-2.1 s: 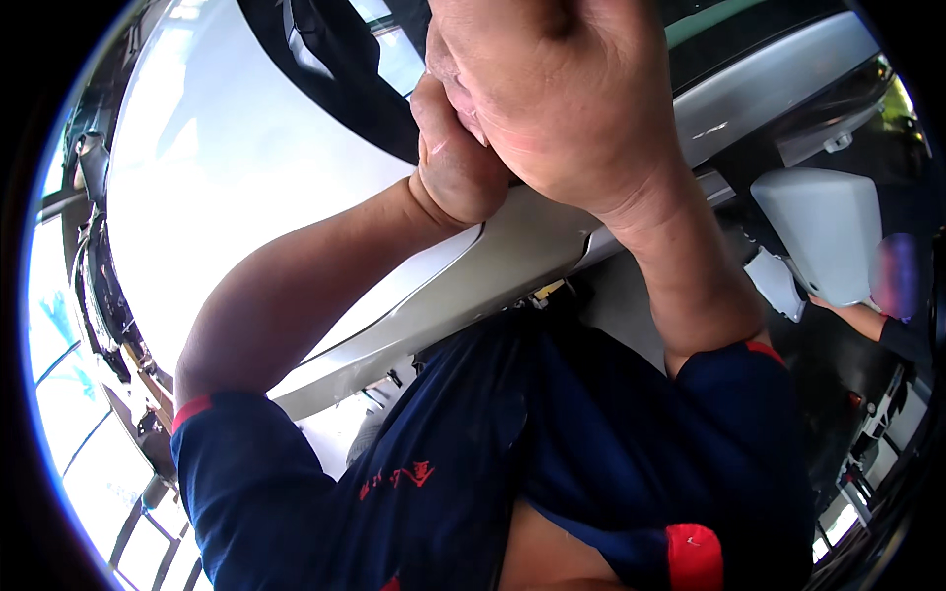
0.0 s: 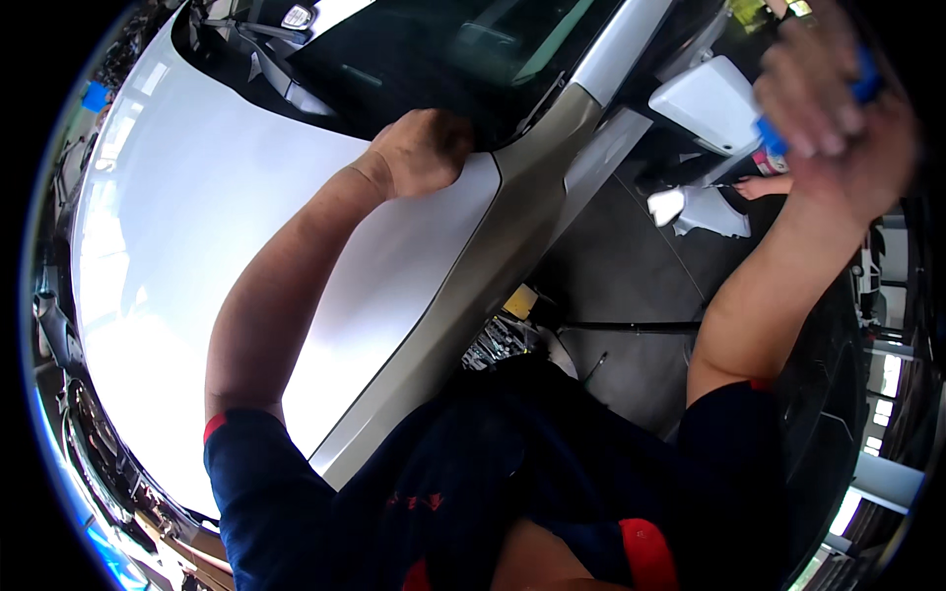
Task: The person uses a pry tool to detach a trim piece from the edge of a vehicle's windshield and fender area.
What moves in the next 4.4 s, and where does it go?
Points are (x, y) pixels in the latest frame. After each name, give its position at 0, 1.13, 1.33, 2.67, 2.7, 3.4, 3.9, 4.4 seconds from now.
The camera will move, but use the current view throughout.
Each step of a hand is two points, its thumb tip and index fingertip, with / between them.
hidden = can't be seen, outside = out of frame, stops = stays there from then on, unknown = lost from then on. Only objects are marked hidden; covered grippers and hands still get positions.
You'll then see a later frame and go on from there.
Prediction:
blue-handled pry tool: (828, 100) (600, 326) (593, 317) (640, 130) (629, 123) (618, 114) (622, 138) (622, 143)
left hand: (463, 142)/(466, 147) (508, 218)/(482, 147) (563, 165)/(535, 106) (603, 192)/(583, 185) (600, 195)/(582, 187) (579, 229)/(570, 225) (463, 226)/(488, 168) (459, 220)/(491, 162)
right hand: (830, 57)/(800, 76) (577, 314)/(578, 317) (573, 313)/(573, 312) (621, 124)/(620, 144) (604, 119)/(608, 138) (574, 108)/(594, 134) (575, 104)/(607, 135) (576, 99)/(612, 135)

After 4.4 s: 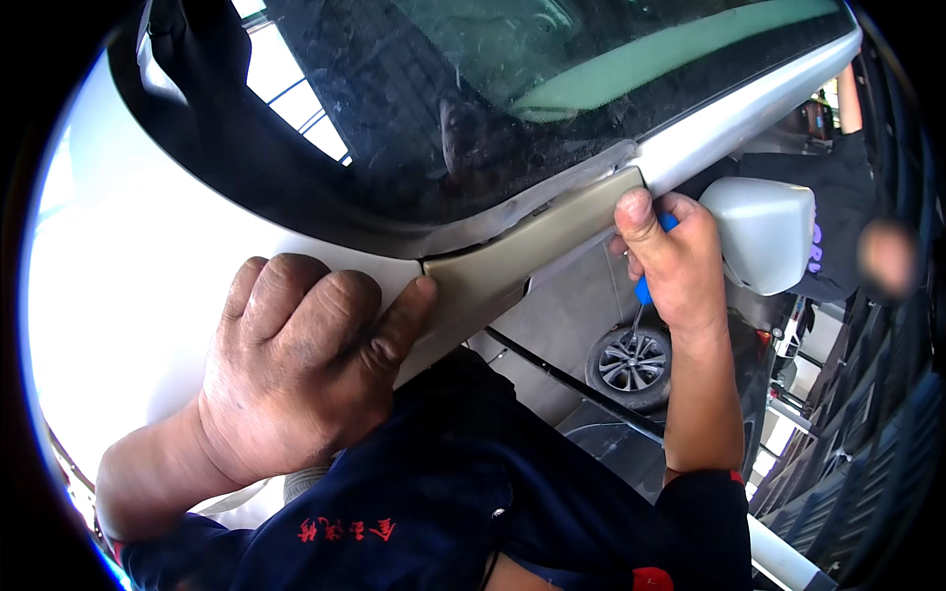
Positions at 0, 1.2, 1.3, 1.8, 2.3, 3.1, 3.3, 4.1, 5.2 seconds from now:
blue-handled pry tool: (645, 287) (646, 283) (645, 284) (663, 217) (665, 221) (667, 217) (664, 218) (654, 278) (668, 219)
dark plastic windshield trim piece: (532, 199) (532, 199) (532, 199) (532, 199) (541, 194) (570, 159) stops
left hand: (345, 355)/(416, 284) (364, 379)/(421, 315) (364, 370)/(421, 312) (364, 298)/(377, 253) (421, 285)/(386, 251) (489, 184)/(468, 180) (503, 178)/(479, 177) (549, 182)/(486, 192) (501, 175)/(483, 175)
right hand: (617, 190)/(630, 244) (621, 194)/(627, 239) (617, 194)/(622, 234) (609, 198)/(607, 211) (610, 205)/(611, 220) (630, 210)/(617, 219) (624, 213)/(615, 217) (633, 199)/(630, 232) (617, 210)/(616, 223)

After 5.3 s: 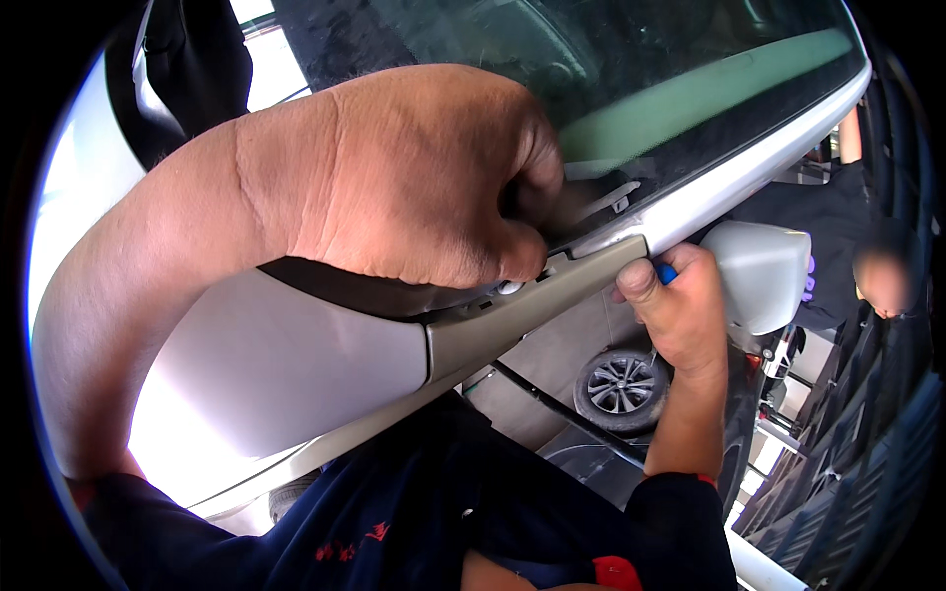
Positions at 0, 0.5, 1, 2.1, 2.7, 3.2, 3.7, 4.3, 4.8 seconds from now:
blue-handled pry tool: (665, 276) (664, 276) (646, 270) (660, 288) (630, 331) (627, 332) (646, 309) (660, 289) (630, 321)
dark plastic windshield trim piece: (579, 214) (583, 221) (550, 195) (573, 235) (581, 226) (572, 230) (579, 229) (562, 247) (568, 211)
left hand: (510, 238)/(492, 237) (499, 259)/(487, 242) (490, 236)/(476, 222) (506, 260)/(476, 241) (520, 261)/(488, 253) (512, 273)/(474, 265) (526, 255)/(495, 234) (490, 269)/(470, 252) (520, 242)/(477, 230)
right hand: (630, 272)/(618, 271) (621, 275)/(613, 267) (605, 256)/(604, 242) (625, 274)/(612, 277) (635, 271)/(612, 269) (630, 266)/(614, 276) (633, 273)/(611, 268) (633, 281)/(611, 271) (625, 257)/(609, 265)

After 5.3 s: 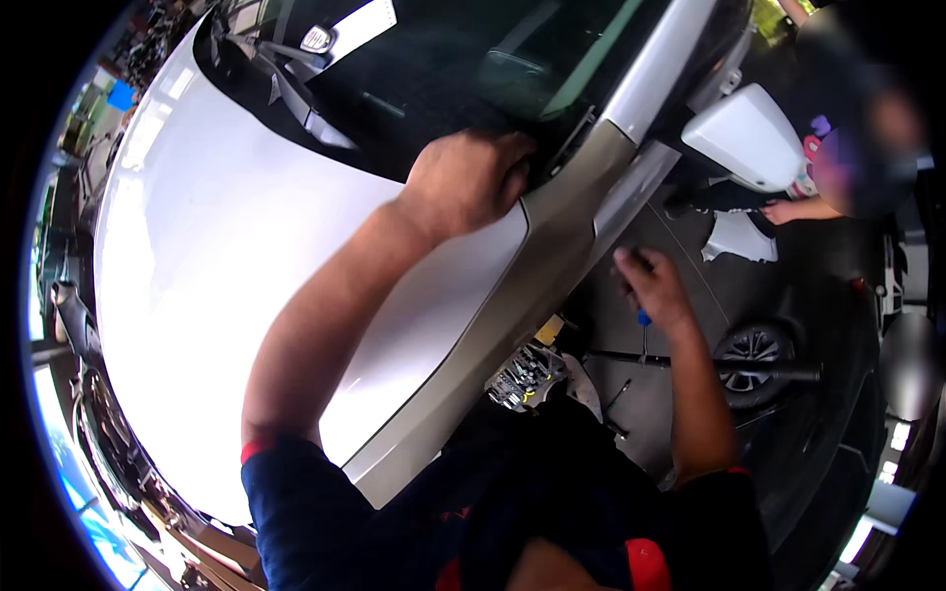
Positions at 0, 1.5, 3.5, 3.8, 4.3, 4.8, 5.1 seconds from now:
blue-handled pry tool: (645, 316) (644, 464) (407, 546) (336, 577) (213, 545) (157, 500) (132, 455)
left hand: (513, 180)/(525, 150) (581, 156)/(540, 93) (501, 589)/(503, 586) outside/(442, 590) outside (191, 529)/(195, 527) (151, 479)/(155, 478)
right hand: (618, 252)/(618, 275) (635, 431)/(633, 440) (420, 551)/(419, 542) (341, 587)/(345, 576) (218, 556)/(226, 551) (159, 511)/(166, 506) (132, 464)/(139, 461)

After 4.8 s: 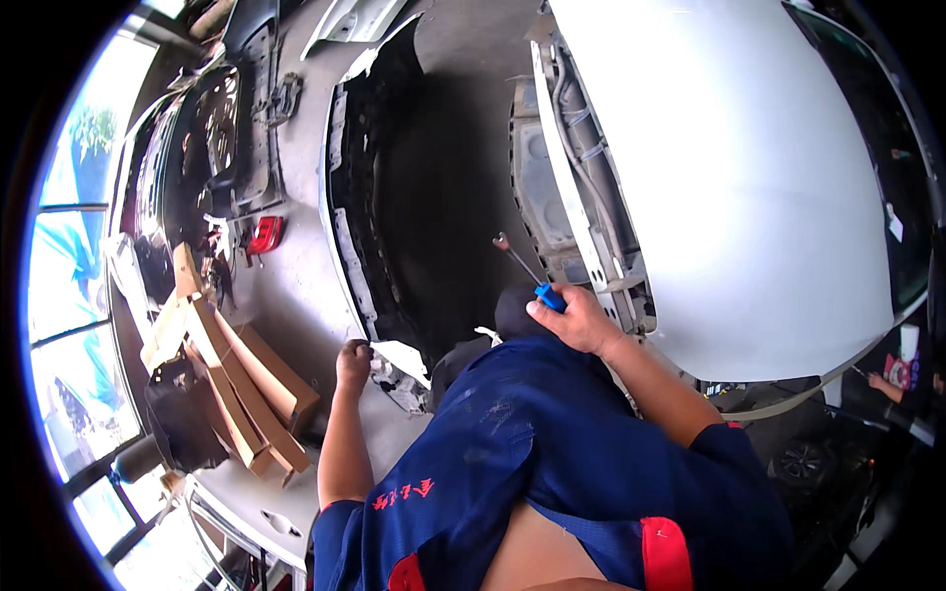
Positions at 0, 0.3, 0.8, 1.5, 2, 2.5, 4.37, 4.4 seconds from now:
blue-handled pry tool: (540, 285) (499, 172) outside outside outside outside outside outside
left hand: (363, 350)/(368, 349) (336, 232)/(343, 235) (340, 128)/(343, 136) outside outside outside (783, 8)/(776, 10) (783, 7)/(776, 9)
right hand: (532, 308)/(546, 307) (493, 183)/(507, 193) outside outside outside outside outside/(772, 2) outside/(772, 2)

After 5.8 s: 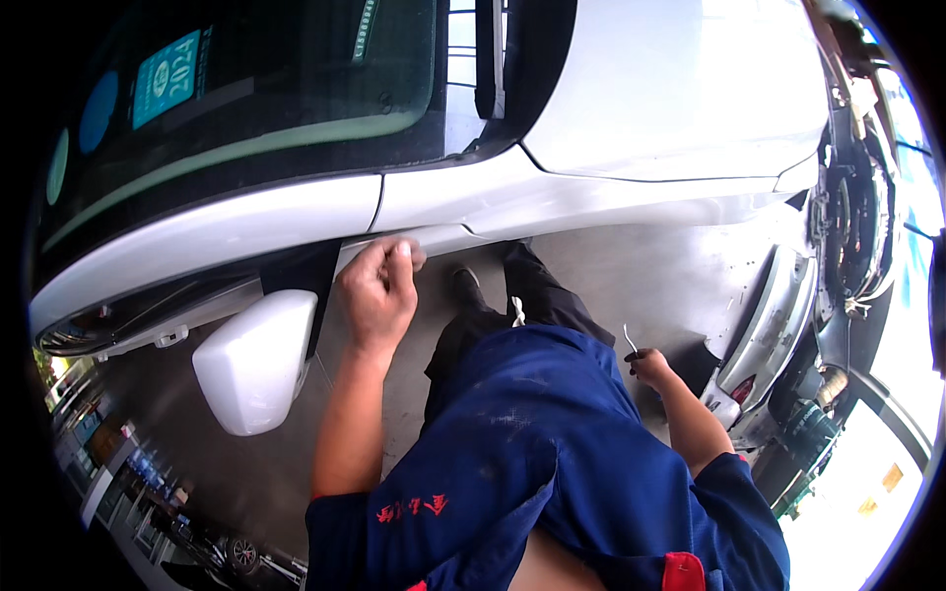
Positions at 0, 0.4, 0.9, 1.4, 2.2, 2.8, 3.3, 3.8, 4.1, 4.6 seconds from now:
blue-handled pry tool: (636, 352) (629, 343) (626, 333) (618, 353) (637, 425) (752, 365) (811, 284) (861, 151) (848, 101) outside
left hand: (405, 241)/(412, 246) (443, 180)/(437, 152) (442, 181)/(431, 162) (452, 183)/(444, 147) (647, 286)/(644, 274) (780, 242)/(774, 236) (840, 162)/(835, 159) (825, 94)/(819, 92) (817, 35)/(811, 34) outside
right hand: (635, 363)/(626, 361) (631, 349)/(623, 352) (627, 336)/(621, 341) (614, 361)/(612, 365) (635, 428)/(632, 431) (752, 361)/(749, 360) (811, 292)/(807, 291) (859, 152)/(857, 149) (847, 101)/(844, 99) (809, 2)/(804, 1)

